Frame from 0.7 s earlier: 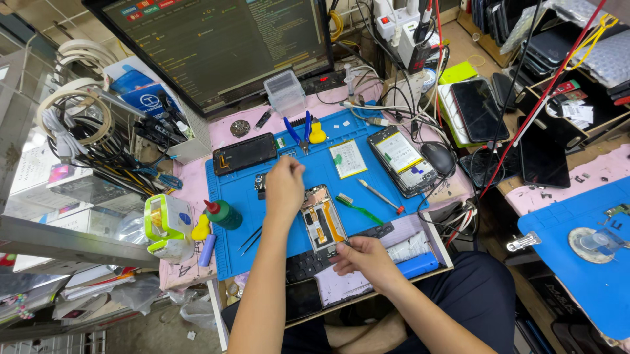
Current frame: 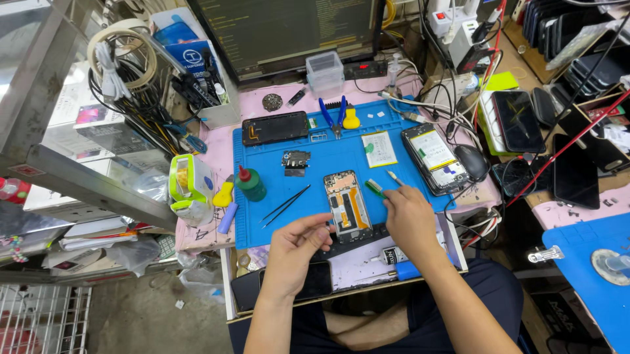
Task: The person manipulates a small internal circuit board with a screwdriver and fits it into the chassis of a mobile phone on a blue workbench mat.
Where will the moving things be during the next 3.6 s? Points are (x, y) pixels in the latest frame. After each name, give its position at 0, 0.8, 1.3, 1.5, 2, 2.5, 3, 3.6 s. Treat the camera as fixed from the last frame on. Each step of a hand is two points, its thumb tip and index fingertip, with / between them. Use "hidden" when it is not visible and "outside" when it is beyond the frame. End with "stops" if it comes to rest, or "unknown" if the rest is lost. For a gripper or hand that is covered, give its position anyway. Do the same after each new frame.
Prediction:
green toothbrush: (382, 193) (381, 238) (388, 262) (383, 255) (377, 257) (370, 261) (383, 244) (387, 260)
small dark circuit board: (331, 225) (356, 238) (364, 255) (360, 253) (358, 246) (356, 247) (352, 251) (361, 255)
left hand: (325, 231)/(329, 218) (348, 253)/(348, 243) (361, 268)/(362, 257) (357, 260)/(357, 251) (353, 259)/(352, 248) (360, 257)/(362, 252) (346, 253)/(350, 248) (354, 261)/(359, 254)
right hand: (386, 203)/(385, 194) (377, 255)/(371, 247) (372, 262)/(375, 260) (372, 260)/(373, 250) (384, 266)/(375, 255) (379, 272)/(377, 262) (387, 254)/(387, 246) (367, 270)/(366, 252)

